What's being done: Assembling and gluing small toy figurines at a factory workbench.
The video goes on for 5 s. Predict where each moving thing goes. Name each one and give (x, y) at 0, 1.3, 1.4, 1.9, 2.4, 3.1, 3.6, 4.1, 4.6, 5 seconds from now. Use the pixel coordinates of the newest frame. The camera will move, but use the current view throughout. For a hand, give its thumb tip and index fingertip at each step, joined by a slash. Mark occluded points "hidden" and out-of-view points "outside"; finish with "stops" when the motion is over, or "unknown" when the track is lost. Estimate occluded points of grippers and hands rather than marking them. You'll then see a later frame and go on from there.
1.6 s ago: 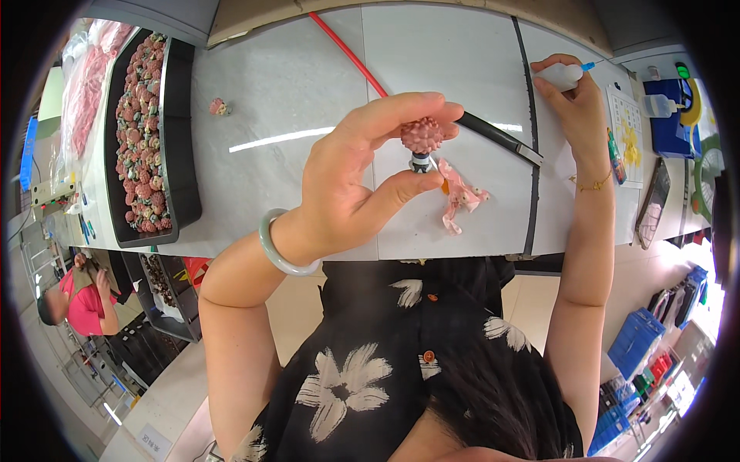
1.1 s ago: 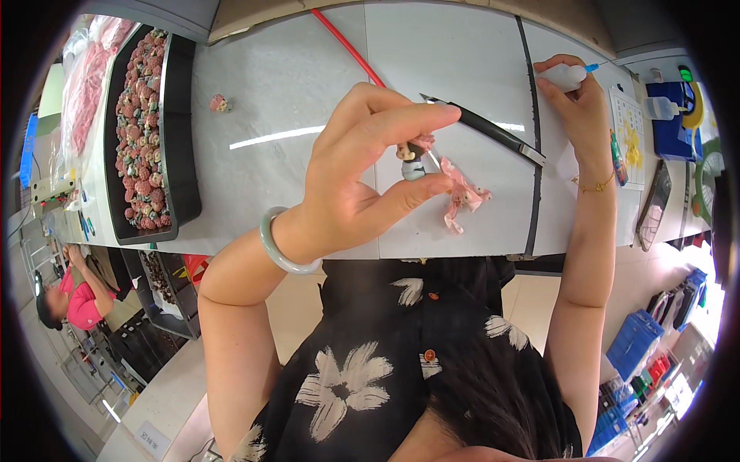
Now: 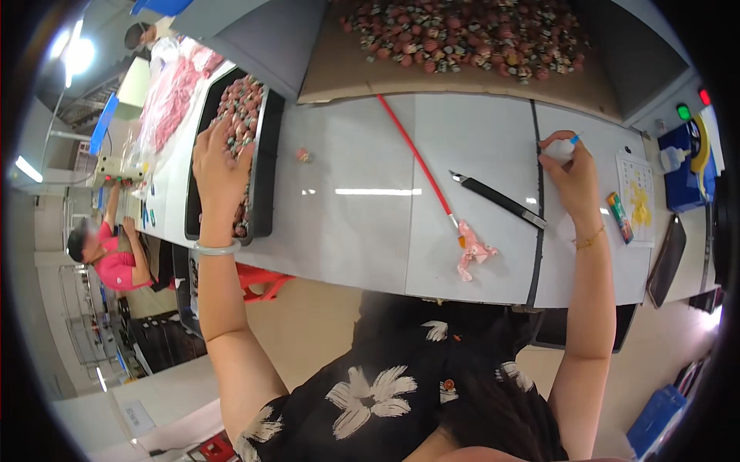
pink-haired toy figurine: hidden (454, 175) (442, 185) (427, 184) (434, 201) (426, 199) (416, 193) (408, 189) (402, 188) (397, 189)
small yellow sticker: hidden hidden hidden (432, 185) (497, 181) (625, 206) hidden hidden hidden hidden
left hand: (250, 143)/(235, 119) (446, 173)/(458, 148) (432, 184)/(442, 157) (431, 196)/(429, 168) (439, 209)/(439, 186) (426, 214)/(424, 182) (419, 214)/(411, 177) (413, 214)/(401, 173) (410, 214)/(396, 169) (402, 212)/(393, 166)
right hand: (547, 160)/(551, 146) (486, 214)/(509, 184) (446, 212)/(460, 170) (445, 191)/(440, 176) (508, 184)/(507, 178) (632, 205)/(633, 202) (533, 156)/(541, 125) (522, 150)/(525, 133) (520, 151)/(522, 132) (486, 176)/(486, 160)

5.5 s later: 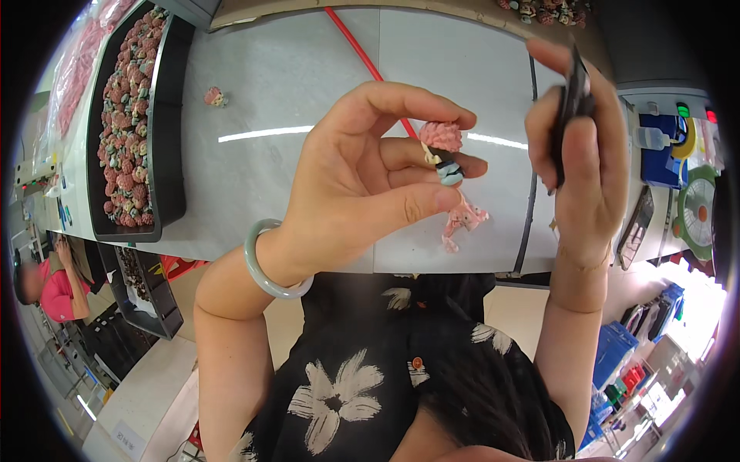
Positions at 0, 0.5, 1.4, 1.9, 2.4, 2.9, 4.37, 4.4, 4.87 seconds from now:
pink-haired toy figurine: (442, 150) (459, 139) (460, 143) (459, 144) (458, 143) (458, 144) (455, 133) (454, 133) (460, 136)
black craft knife: (572, 110) (507, 153) (500, 153) (498, 154) (498, 153) (498, 155) (493, 150) (492, 150) (508, 150)
left hand: (460, 213)/(442, 101) (459, 151)/(458, 110) (470, 153)/(456, 119) (469, 153)/(454, 124) (469, 153)/(454, 123) (469, 155)/(455, 122) (456, 165)/(453, 117) (456, 165)/(452, 117) (460, 164)/(458, 115)
right hand: (566, 117)/(520, 60) (463, 163)/(501, 148) (462, 160)/(500, 150) (459, 164)/(499, 152) (460, 160)/(499, 151) (461, 161)/(500, 152) (472, 156)/(485, 119) (471, 155)/(485, 119) (476, 152)/(503, 137)

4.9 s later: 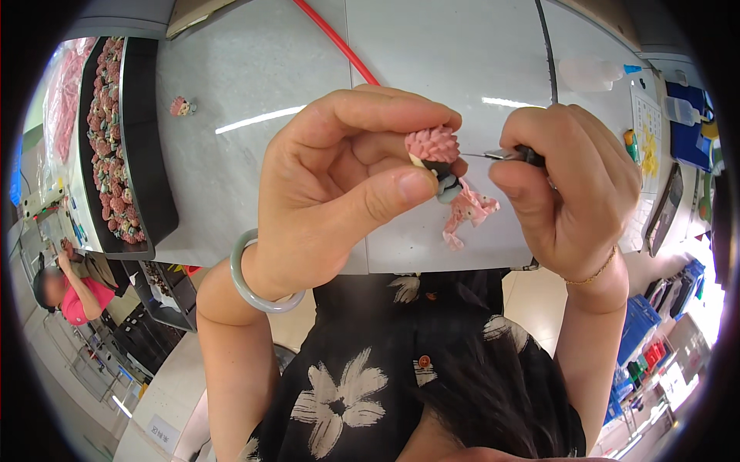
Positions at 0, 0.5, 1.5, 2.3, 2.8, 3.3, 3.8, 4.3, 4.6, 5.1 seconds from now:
pink-haired toy figurine: (435, 157) (438, 161) (437, 163) (442, 171) (444, 172) (445, 173) (451, 166) (453, 164) (449, 161) (441, 179)
black craft knife: (526, 156) (514, 155) (509, 159) (514, 163) (513, 166) (513, 168) (532, 168) (525, 163) (518, 162) (516, 166)
left hand: (431, 218)/(433, 114) (442, 219)/(436, 119) (442, 214)/(437, 125) (450, 222)/(444, 130) (453, 218)/(447, 133) (452, 218)/(444, 132) (448, 220)/(453, 118) (454, 204)/(442, 123) (455, 213)/(443, 126) (421, 167)/(447, 138)
right hand: (470, 174)/(517, 140) (454, 175)/(514, 153) (450, 178)/(506, 158) (454, 189)/(519, 162) (454, 191)/(516, 166) (453, 194)/(516, 168) (463, 205)/(535, 164) (467, 188)/(532, 163) (465, 184)/(526, 161) (455, 203)/(513, 160)

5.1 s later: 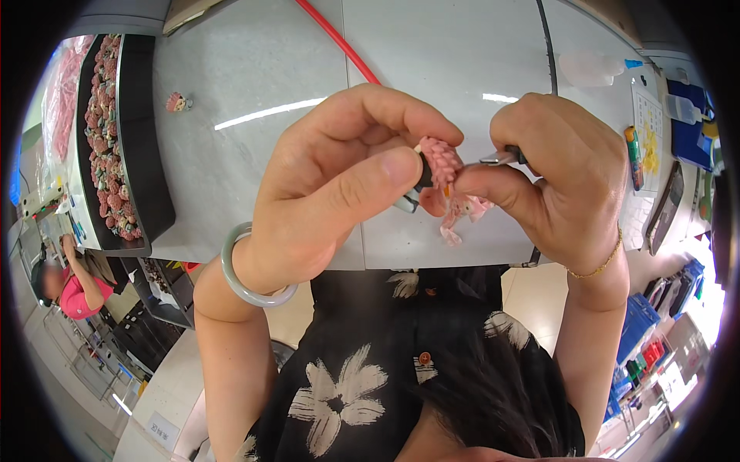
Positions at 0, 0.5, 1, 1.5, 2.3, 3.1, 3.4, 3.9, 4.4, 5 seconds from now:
pink-haired toy figurine: (432, 167) (435, 181) (436, 198) (431, 194) (432, 188) (429, 171) (411, 176) (410, 175) (411, 174) (403, 169)
black craft knife: (513, 156) (510, 164) (502, 179) (506, 174) (498, 175) (531, 150) (509, 166) (495, 166) (492, 166) (493, 159)
left hand: (409, 153)/(440, 126) (416, 168)/(448, 152) (430, 177)/(448, 173) (416, 181)/(441, 166) (429, 170)/(440, 164) (418, 163)/(439, 137) (387, 150)/(411, 134) (387, 144)/(411, 138) (385, 146)/(409, 133) (375, 136)/(406, 128)
right hand: (449, 194)/(510, 150) (449, 214)/(508, 162) (451, 228)/(502, 181) (445, 231)/(504, 170) (452, 215)/(508, 174) (475, 196)/(508, 122) (466, 197)/(496, 125) (458, 194)/(488, 133) (458, 195)/(486, 135) (456, 188)/(474, 114)

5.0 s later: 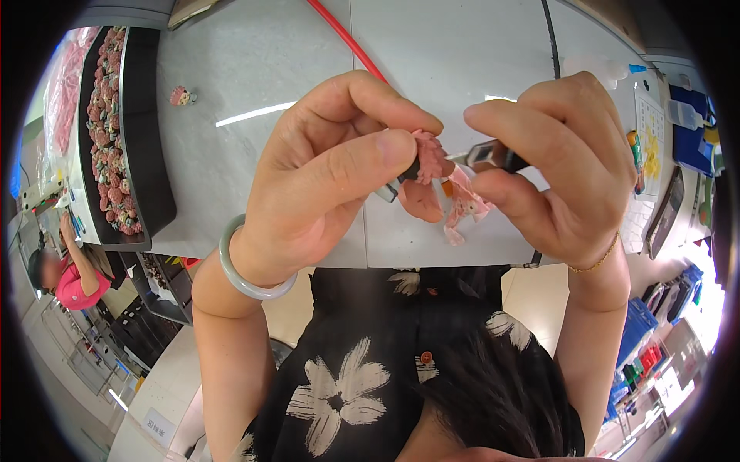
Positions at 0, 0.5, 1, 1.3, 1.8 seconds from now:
pink-haired toy figurine: (421, 162) (432, 167) (435, 170) (445, 188) (449, 178)
black craft knife: (506, 156) (517, 156) (506, 157) (505, 164) (526, 163)
left hand: (398, 127)/(422, 123) (409, 135)/(429, 131) (423, 136)/(430, 142) (438, 155)/(441, 158) (435, 156)/(452, 139)
right hand: (471, 183)/(489, 112) (472, 180)/(510, 148) (467, 180)/(510, 156) (477, 191)/(513, 175) (461, 211)/(518, 161)

